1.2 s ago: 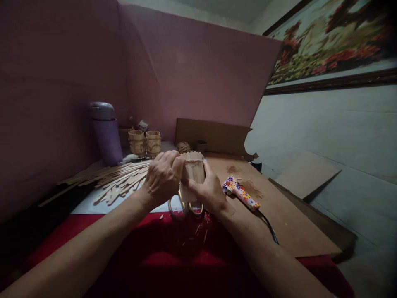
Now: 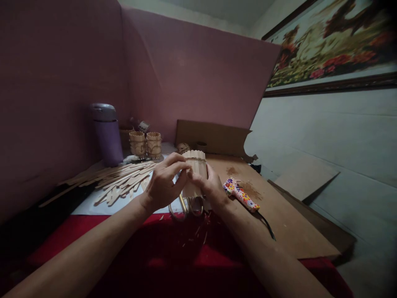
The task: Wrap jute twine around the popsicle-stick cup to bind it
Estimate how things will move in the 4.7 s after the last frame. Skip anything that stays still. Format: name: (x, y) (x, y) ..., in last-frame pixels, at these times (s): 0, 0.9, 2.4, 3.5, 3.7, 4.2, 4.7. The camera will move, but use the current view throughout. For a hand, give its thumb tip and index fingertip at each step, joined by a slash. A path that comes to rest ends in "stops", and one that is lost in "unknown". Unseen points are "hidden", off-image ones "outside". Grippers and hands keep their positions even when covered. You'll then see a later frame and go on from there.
popsicle-stick cup with twine band: (194, 174) (193, 171) (188, 177) (190, 178) (187, 172) stops
left hand: (187, 170)/(193, 168) (194, 163)/(199, 162) (197, 171)/(193, 163) (198, 169)/(195, 167) (199, 173)/(188, 156) (196, 167)/(187, 161) (198, 166)/(192, 164)
right hand: (189, 172)/(192, 163) (188, 172)/(194, 157) (206, 159)/(203, 166) (207, 161)/(203, 166) (215, 161)/(212, 162) (208, 163)/(205, 167) (201, 167)/(197, 165)

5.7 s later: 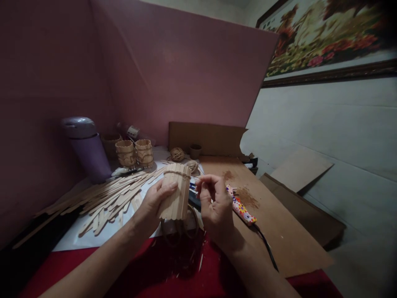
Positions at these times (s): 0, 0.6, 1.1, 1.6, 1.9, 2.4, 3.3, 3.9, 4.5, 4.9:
popsicle-stick cup with twine band: (176, 192) (177, 197) (174, 191) (180, 195) (183, 191) (181, 193) (182, 196) stops
left hand: (179, 183)/(180, 185) (189, 190)/(181, 180) (180, 183)/(178, 181) (185, 195)/(185, 179) (192, 201)/(169, 168) (190, 195)/(171, 169) (179, 188)/(187, 182) (189, 192)/(186, 183) (185, 188)/(185, 186) (189, 192)/(186, 185)
right hand: (205, 185)/(199, 182) (194, 190)/(191, 192) (200, 188)/(196, 188) (199, 191)/(191, 187) (191, 203)/(180, 192) (196, 200)/(184, 194) (195, 191)/(189, 187) (193, 191)/(189, 191) (194, 194)/(191, 195) (194, 191)/(190, 191)

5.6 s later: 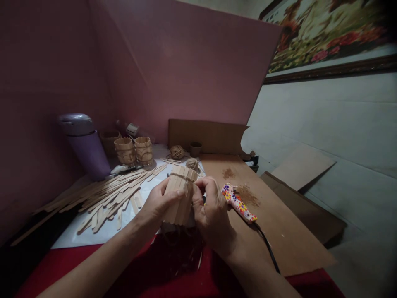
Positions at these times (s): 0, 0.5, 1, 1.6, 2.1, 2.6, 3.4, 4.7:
left hand: (186, 189)/(185, 183) (189, 193)/(184, 181) (179, 185)/(183, 183) (189, 192)/(184, 182) (176, 183)/(181, 181) (186, 190)/(183, 176) stops
right hand: (197, 187)/(194, 186) (193, 190)/(190, 191) (202, 185)/(198, 181) (192, 189)/(189, 191) (204, 183)/(200, 181) (194, 188)/(190, 188) (195, 189)/(192, 187) (193, 188)/(190, 191)

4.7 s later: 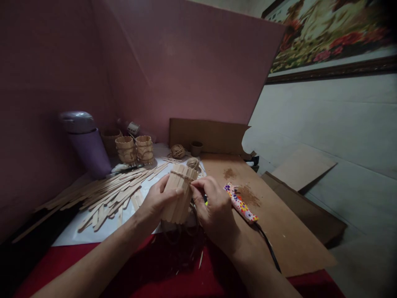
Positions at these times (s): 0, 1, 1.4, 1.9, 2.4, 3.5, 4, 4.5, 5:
left hand: (185, 187)/(186, 179) (181, 184)/(186, 184) (184, 189)/(187, 183) (176, 183)/(185, 186) (185, 188)/(186, 179) (181, 185)/(191, 177) (191, 190)/(185, 179) (192, 193)/(186, 183) (188, 190)/(186, 182)
right hand: (194, 187)/(191, 190) (199, 187)/(195, 186) (196, 186)/(193, 189) (204, 184)/(199, 182) (196, 187)/(193, 191) (198, 188)/(193, 183) (194, 189)/(191, 190) (199, 190)/(195, 193) (194, 190)/(189, 186)

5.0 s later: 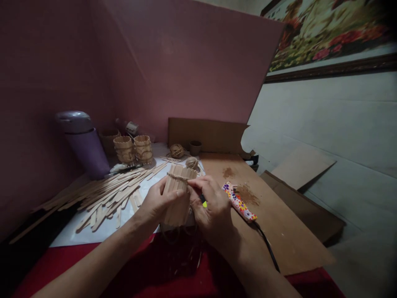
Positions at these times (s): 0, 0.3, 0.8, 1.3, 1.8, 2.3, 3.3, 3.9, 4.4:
popsicle-stick cup with twine band: (177, 195) (179, 196) (177, 192) (178, 196) (178, 196) (179, 199) (182, 202) (164, 178) (171, 175)
left hand: (186, 189)/(184, 182) (189, 193)/(185, 184) (180, 185)/(185, 182) (186, 191)/(186, 182) (183, 189)/(187, 183) (189, 194)/(187, 184) (191, 195)/(193, 189) (165, 173)/(162, 160) (178, 183)/(165, 161)
right hand: (192, 189)/(187, 185) (195, 189)/(189, 191) (211, 180)/(208, 180) (196, 188)/(190, 188) (201, 190)/(194, 185) (199, 192)/(192, 192) (201, 194)/(196, 195) (203, 182)/(198, 182) (191, 179)/(191, 189)

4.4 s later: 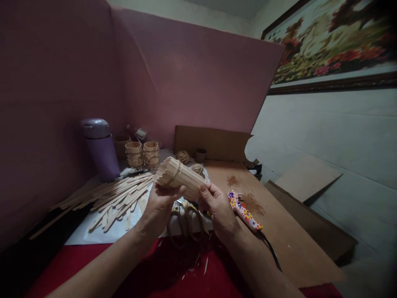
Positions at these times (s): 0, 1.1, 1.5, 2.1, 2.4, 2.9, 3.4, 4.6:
popsicle-stick cup with twine band: (182, 180) (199, 184) (193, 182) (193, 184) (195, 184) (194, 192) (194, 186) (193, 183)
left hand: (189, 187)/(176, 167) (188, 185)/(199, 181) (191, 186)/(192, 194) (194, 192)/(190, 202) (194, 193)/(190, 202) (194, 192)/(196, 197) (193, 192)/(187, 203) (188, 187)/(192, 192)
right hand: (201, 184)/(200, 194) (211, 176)/(212, 171) (196, 193)/(194, 192) (195, 195)/(193, 199) (197, 194)/(193, 199) (213, 184)/(210, 181) (195, 194)/(192, 197) (197, 192)/(194, 195)

